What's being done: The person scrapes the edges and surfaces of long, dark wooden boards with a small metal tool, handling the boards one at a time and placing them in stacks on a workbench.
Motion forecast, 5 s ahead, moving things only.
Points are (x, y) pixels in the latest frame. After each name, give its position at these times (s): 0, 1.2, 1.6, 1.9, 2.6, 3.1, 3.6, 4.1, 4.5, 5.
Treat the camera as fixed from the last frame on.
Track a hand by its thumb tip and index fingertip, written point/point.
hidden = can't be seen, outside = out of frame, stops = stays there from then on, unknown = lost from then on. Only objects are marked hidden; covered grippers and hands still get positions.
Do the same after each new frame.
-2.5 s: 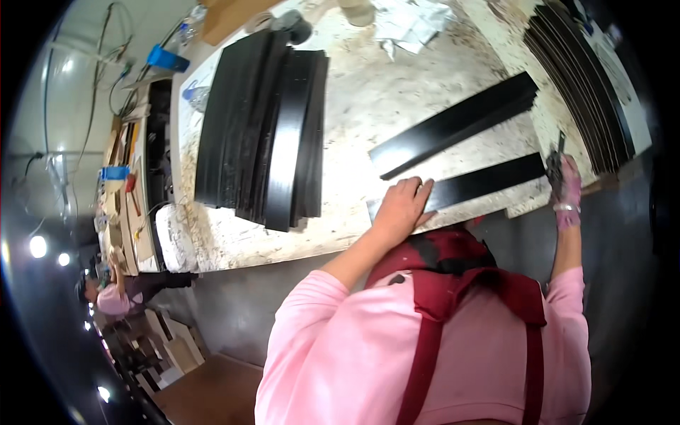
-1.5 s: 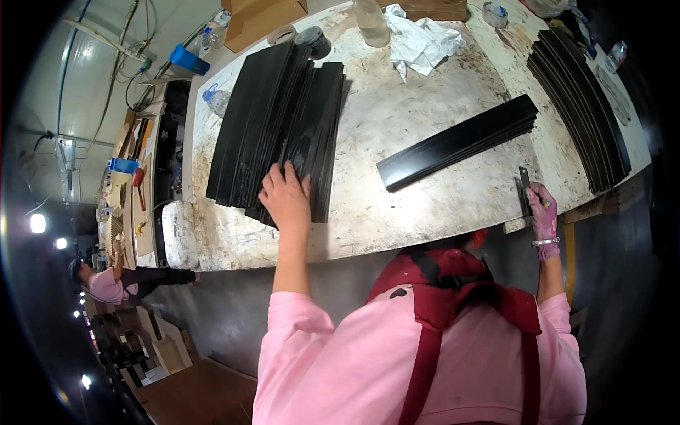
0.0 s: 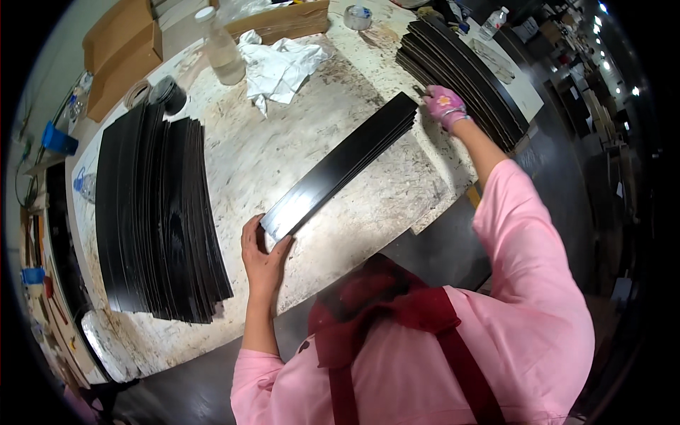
small metal scraper blade: (422, 92) (461, 140) (384, 186) (398, 167) (348, 253) (359, 244) (401, 169) (357, 241) (409, 151) (439, 150)
long dark wooden board: (340, 164) (387, 207) (376, 203) (381, 199) (387, 187) (387, 186) (386, 184) (388, 180) (374, 205) (368, 202)
left hand: (288, 240)/(263, 218) (326, 258)/(337, 261) (316, 254)/(337, 255) (317, 246)/(338, 242) (327, 241)/(348, 228) (324, 236)/(345, 225) (324, 231)/(347, 223) (329, 228)/(350, 222) (324, 265)/(323, 258) (305, 278)/(304, 253)
right hand: (416, 96)/(420, 100) (463, 147)/(460, 146) (394, 202)/(393, 199) (403, 185)/(405, 184) (364, 249)/(371, 250) (374, 245)/(381, 244) (401, 188)/(404, 188) (372, 246)/(376, 245) (411, 168)/(413, 168) (445, 156)/(439, 157)

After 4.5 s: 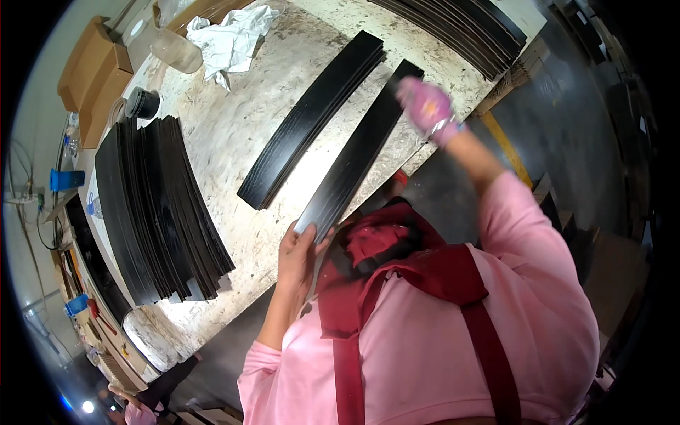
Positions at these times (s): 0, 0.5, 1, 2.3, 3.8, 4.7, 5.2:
small metal scraper blade: (395, 84) (434, 79) (458, 91) hidden (389, 27) (401, 58) (408, 77)
long dark wooden board: (360, 149) (352, 147) (236, 133) hidden hidden hidden hidden
long dark wooden board: (307, 115) (307, 115) (307, 115) (307, 111) (319, 112) (370, 129) (365, 135)
left hand: (312, 221)/(314, 213) (298, 237)/(291, 211) (248, 236)/(227, 212) (264, 202)/(245, 190) (271, 204)/(247, 188) (290, 195)/(308, 193) (299, 180)/(330, 181)
right hand: (401, 102)/(404, 103) (442, 84)/(436, 87) (459, 98)/(453, 101) (311, 121)/(314, 119) (387, 44)/(391, 49) (346, 162)/(355, 162) (416, 91)/(418, 93)

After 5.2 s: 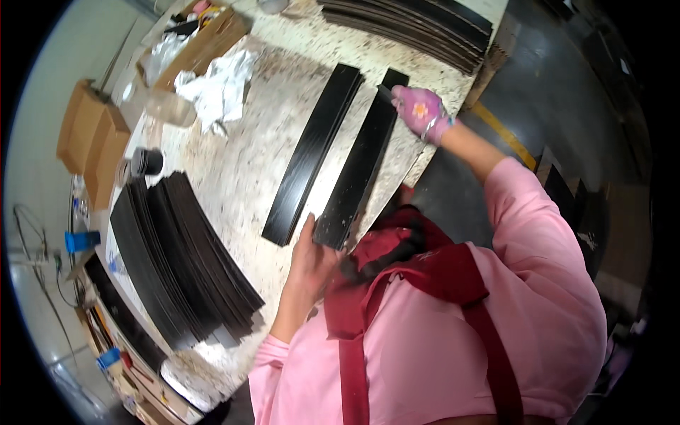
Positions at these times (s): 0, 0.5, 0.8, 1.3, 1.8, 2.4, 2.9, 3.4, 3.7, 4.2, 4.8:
small metal scraper blade: (387, 93) (386, 104) (386, 111) (385, 125) (370, 151) (351, 191) (353, 203) (361, 119) (398, 71) (380, 105) (378, 131)
long dark wooden board: (360, 159) (359, 136) (370, 130) (379, 122) (376, 122) (370, 119) (367, 121) (356, 146) (357, 158) (356, 168) (357, 172)
left hand: (309, 215)/(337, 209) (329, 211)/(332, 201) (346, 202)/(341, 186) (334, 178)/(360, 173) (336, 178)/(359, 173) (333, 178)/(354, 175) (328, 177)/(358, 170) (319, 209)/(342, 204) (308, 224)/(326, 221) (298, 234)/(315, 233) (305, 237)/(324, 236)
right hand: (397, 106)/(399, 106) (342, 181)/(347, 177) (348, 178)/(354, 175) (394, 157)/(390, 159) (381, 162)/(387, 163) (371, 201)/(374, 198) (371, 202)/(376, 198) (376, 126)/(386, 131) (401, 80)/(407, 89) (393, 117)/(398, 121) (391, 136)/(394, 135)

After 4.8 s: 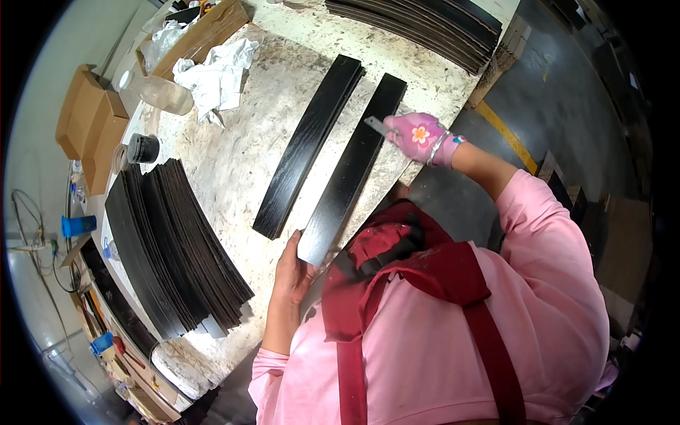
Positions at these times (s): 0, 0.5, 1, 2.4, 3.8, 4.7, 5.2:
small metal scraper blade: (377, 126) (377, 127) (415, 115) (330, 90) (408, 57) (356, 163) (345, 219)
long dark wooden board: (305, 143) (305, 143) (305, 143) (306, 154) (354, 156) (365, 149) (371, 139)
left hand: (295, 230)/(315, 230) (294, 227)/(315, 227) (325, 245)/(310, 217) (287, 231)/(258, 221) (297, 236)/(309, 229) (319, 216)/(332, 205) (323, 206)/(342, 192)
right hand: (391, 132)/(394, 132) (383, 143)/(390, 144) (416, 124)/(417, 127) (336, 99)/(347, 94) (411, 57)/(412, 62) (367, 179)/(372, 178) (362, 220)/(369, 215)

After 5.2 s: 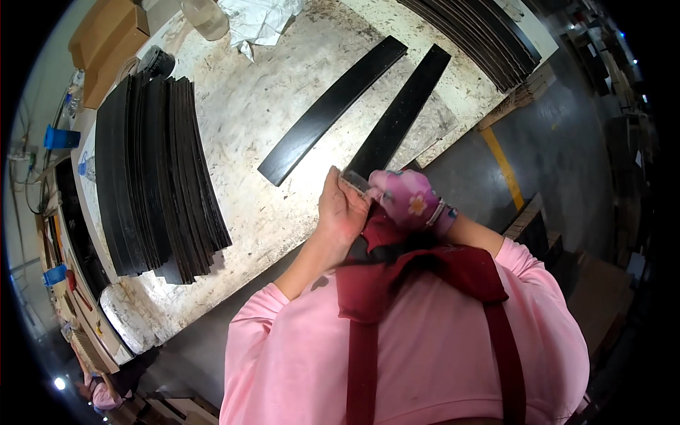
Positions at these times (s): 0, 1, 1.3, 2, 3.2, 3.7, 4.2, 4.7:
small metal scraper blade: (357, 182) (372, 136) (411, 91) (358, 162) (464, 67) (452, 64) (439, 61) (359, 138)
long dark wooden board: (401, 114) (390, 120) (387, 114) (387, 115) (372, 138) (368, 137) (373, 134) (367, 144)
left hand: (335, 164)/(358, 156) (346, 177)/(343, 169) (347, 192)/(329, 159) (344, 189)/(312, 149) (314, 219)/(295, 185) (357, 174)/(343, 140) (351, 186)/(337, 149) (327, 215)/(306, 184)
right hand: (375, 186)/(382, 184) (389, 141)/(391, 139) (416, 105)/(420, 108) (367, 168)/(369, 165) (464, 73)/(466, 75) (429, 99)/(426, 97) (440, 76)/(440, 73) (388, 134)/(388, 133)

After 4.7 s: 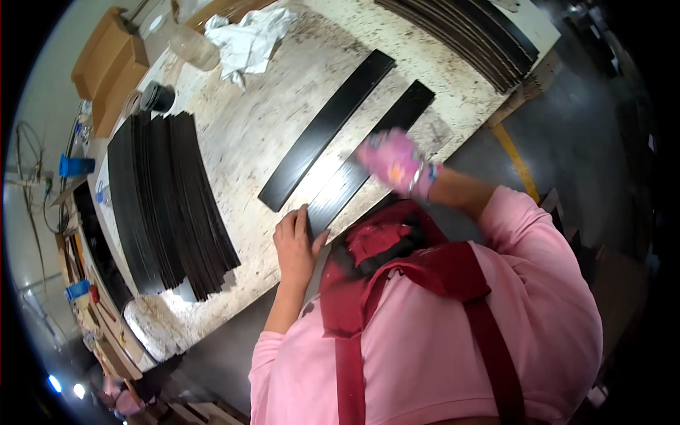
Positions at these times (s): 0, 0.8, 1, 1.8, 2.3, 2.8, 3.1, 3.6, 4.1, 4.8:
small metal scraper blade: (355, 157) (431, 92) (431, 102) (411, 93) (297, 118) (285, 158) (368, 89) (277, 198) (319, 130) (387, 60)
long dark wooden board: (364, 161) (376, 149) (374, 148) (396, 115) (304, 114) (162, 189) (168, 205) (168, 205) hidden hidden
long dark wooden board: (325, 126) (325, 126) (325, 126) (325, 126) (325, 126) (325, 126) (325, 126) (305, 142) (321, 131) (322, 120)
left hand: (327, 234)/(305, 205) (318, 192)/(343, 205) (320, 188)/(352, 197) (344, 222)/(349, 195) (311, 229)/(269, 189) (184, 266)/(162, 253) (232, 232)/(206, 219) (282, 214)/(236, 187) (290, 206)/(264, 181) (277, 201)/(299, 203)
right hand: (383, 151)/(384, 150) (430, 107)/(434, 108) (437, 110)/(444, 111) (415, 101)/(414, 101) (303, 132)/(306, 136) (291, 162)/(300, 162) (372, 98)/(382, 99) (291, 191)/(294, 188) (339, 121)/(344, 121) (389, 70)/(394, 74)

